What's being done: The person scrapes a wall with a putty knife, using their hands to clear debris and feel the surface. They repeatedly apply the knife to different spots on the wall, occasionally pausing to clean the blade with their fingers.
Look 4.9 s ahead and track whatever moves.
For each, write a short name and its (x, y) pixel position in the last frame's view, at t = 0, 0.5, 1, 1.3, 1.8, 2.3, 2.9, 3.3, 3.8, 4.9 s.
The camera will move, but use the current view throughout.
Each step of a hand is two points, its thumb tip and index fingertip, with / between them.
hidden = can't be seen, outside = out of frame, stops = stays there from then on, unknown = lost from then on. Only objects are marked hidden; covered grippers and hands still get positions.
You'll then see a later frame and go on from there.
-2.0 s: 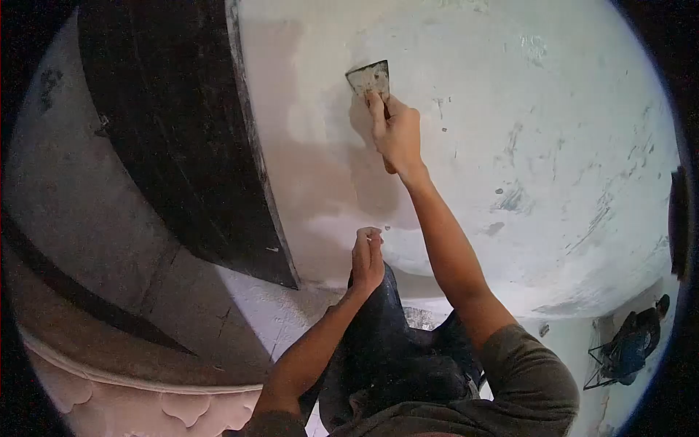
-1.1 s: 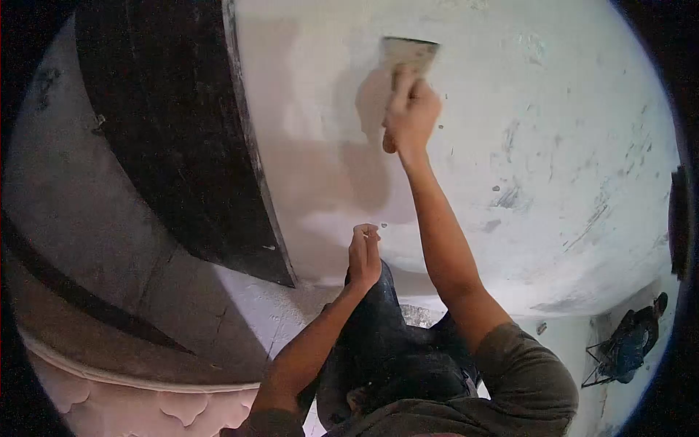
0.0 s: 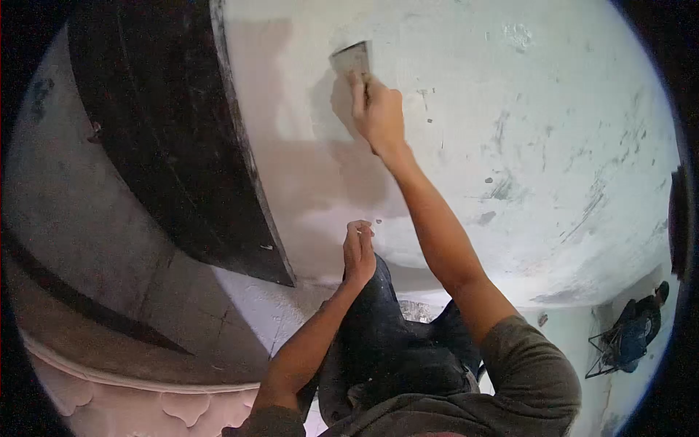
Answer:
putty knife with wooden handle: (356, 68) (361, 176) (372, 215) (373, 198) (339, 103) (361, 101) (347, 86) (368, 93) (350, 77) (363, 74)
left hand: (364, 225)/(368, 227) (357, 221)/(364, 220) (354, 223)/(361, 226) (349, 221)/(360, 223) (364, 225)/(369, 225) stops
right hand: (357, 75)/(362, 88) (364, 181)/(363, 187) (374, 223)/(370, 222) (376, 214)/(375, 225) (342, 119)/(345, 131) (361, 115)/(360, 129) (349, 101)/(351, 113) (370, 106)/(369, 123) (354, 91)/(358, 107) (368, 87)/(373, 106)

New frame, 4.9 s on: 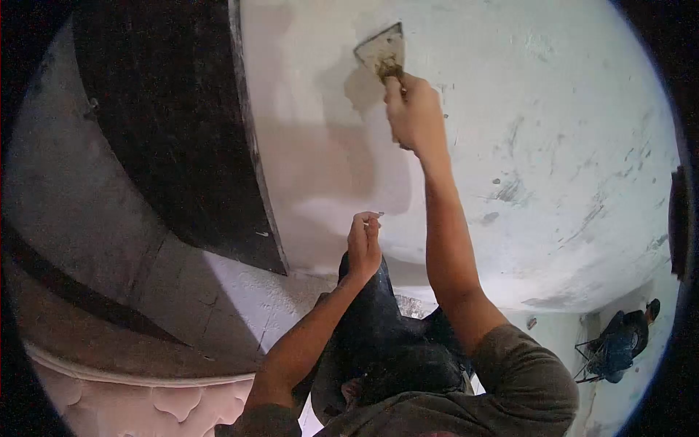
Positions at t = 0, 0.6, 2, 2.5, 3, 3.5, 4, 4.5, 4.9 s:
putty knife with wooden handle: (387, 62) (394, 57) (396, 41) (392, 44) (414, 42) (399, 40) (394, 44) (388, 41) (402, 43)
right hand: (392, 76)/(393, 96) (407, 72)/(410, 95) (410, 60)/(416, 81) (401, 61)/(409, 81) (417, 57)/(421, 79) (412, 56)/(419, 77) (407, 59)/(413, 81) (404, 60)/(411, 81) (410, 59)/(415, 83)

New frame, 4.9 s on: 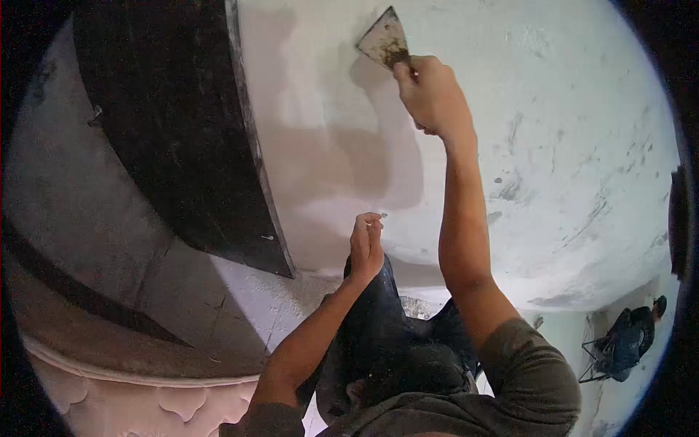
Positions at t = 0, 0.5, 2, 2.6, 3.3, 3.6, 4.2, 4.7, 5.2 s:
putty knife with wooden handle: (391, 48) (375, 43) (378, 46) (393, 46) (384, 44) (373, 53) (377, 207) (399, 164) (386, 96)
right hand: (400, 64)/(406, 87) (391, 56)/(396, 74) (391, 59)/(396, 73) (400, 64)/(404, 80) (391, 61)/(395, 74) (383, 69)/(388, 82) (385, 228)/(382, 229) (420, 182)/(424, 181) (406, 107)/(413, 113)

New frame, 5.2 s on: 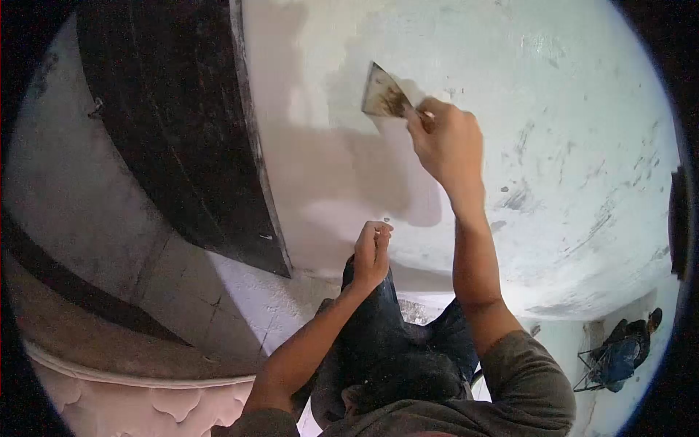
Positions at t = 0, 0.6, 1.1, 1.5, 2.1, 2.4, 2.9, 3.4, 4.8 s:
putty knife with wooden handle: (393, 101) (386, 87) (368, 76) (386, 69) (383, 57) (383, 55) (384, 57) (384, 56) (425, 37)
right hand: (414, 113)/(421, 120) (406, 98)/(415, 100) (392, 86)/(402, 87) (408, 78)/(419, 81) (413, 72)/(418, 72) (404, 65)/(417, 67) (405, 69)/(416, 72) (405, 64)/(418, 67) (446, 48)/(460, 55)

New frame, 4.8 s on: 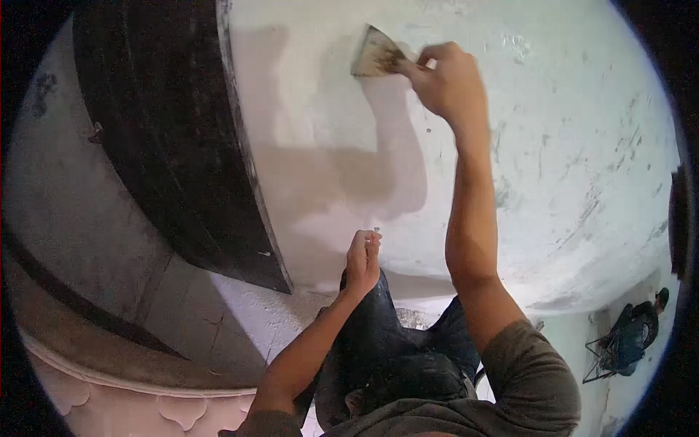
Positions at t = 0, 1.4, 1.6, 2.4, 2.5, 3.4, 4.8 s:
putty knife with wooden handle: (387, 59) (398, 67) (395, 186) (392, 250) (393, 249) (394, 249) (398, 5)
left hand: (375, 237)/(376, 237) (376, 237)/(379, 236) (380, 239)/(384, 239) (387, 244)/(382, 261) (390, 246)/(384, 262) (393, 252)/(391, 251) (399, 264)/(400, 259)
right hand: (406, 67)/(421, 71) (426, 79)/(436, 90) (424, 198)/(427, 200) (410, 292)/(410, 282) (410, 293)/(411, 284) (400, 287)/(401, 284) (408, 34)/(416, 39)

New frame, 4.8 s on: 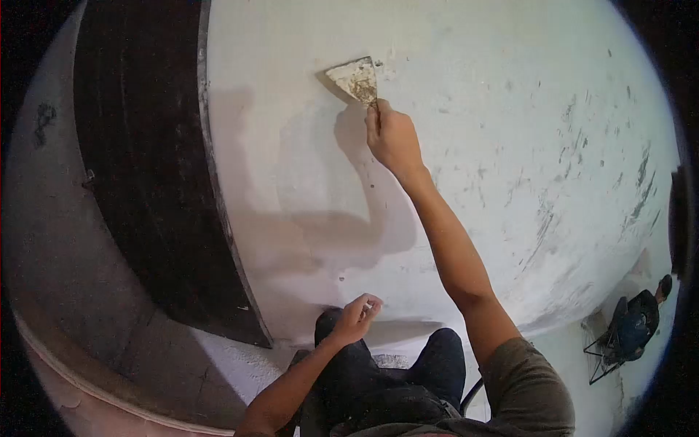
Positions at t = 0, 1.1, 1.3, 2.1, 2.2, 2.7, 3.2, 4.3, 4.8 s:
putty knife with wooden handle: (362, 87) (359, 85) (359, 84) (365, 78) (359, 83) (405, 97) (418, 83) (422, 79) (420, 76)
right hand: (369, 112)/(376, 115) (362, 106)/(368, 118) (363, 105)/(368, 118) (368, 99)/(371, 111) (367, 102)/(370, 115) (408, 125)/(425, 98) (420, 111)/(417, 88) (431, 101)/(424, 82) (431, 98)/(423, 84)

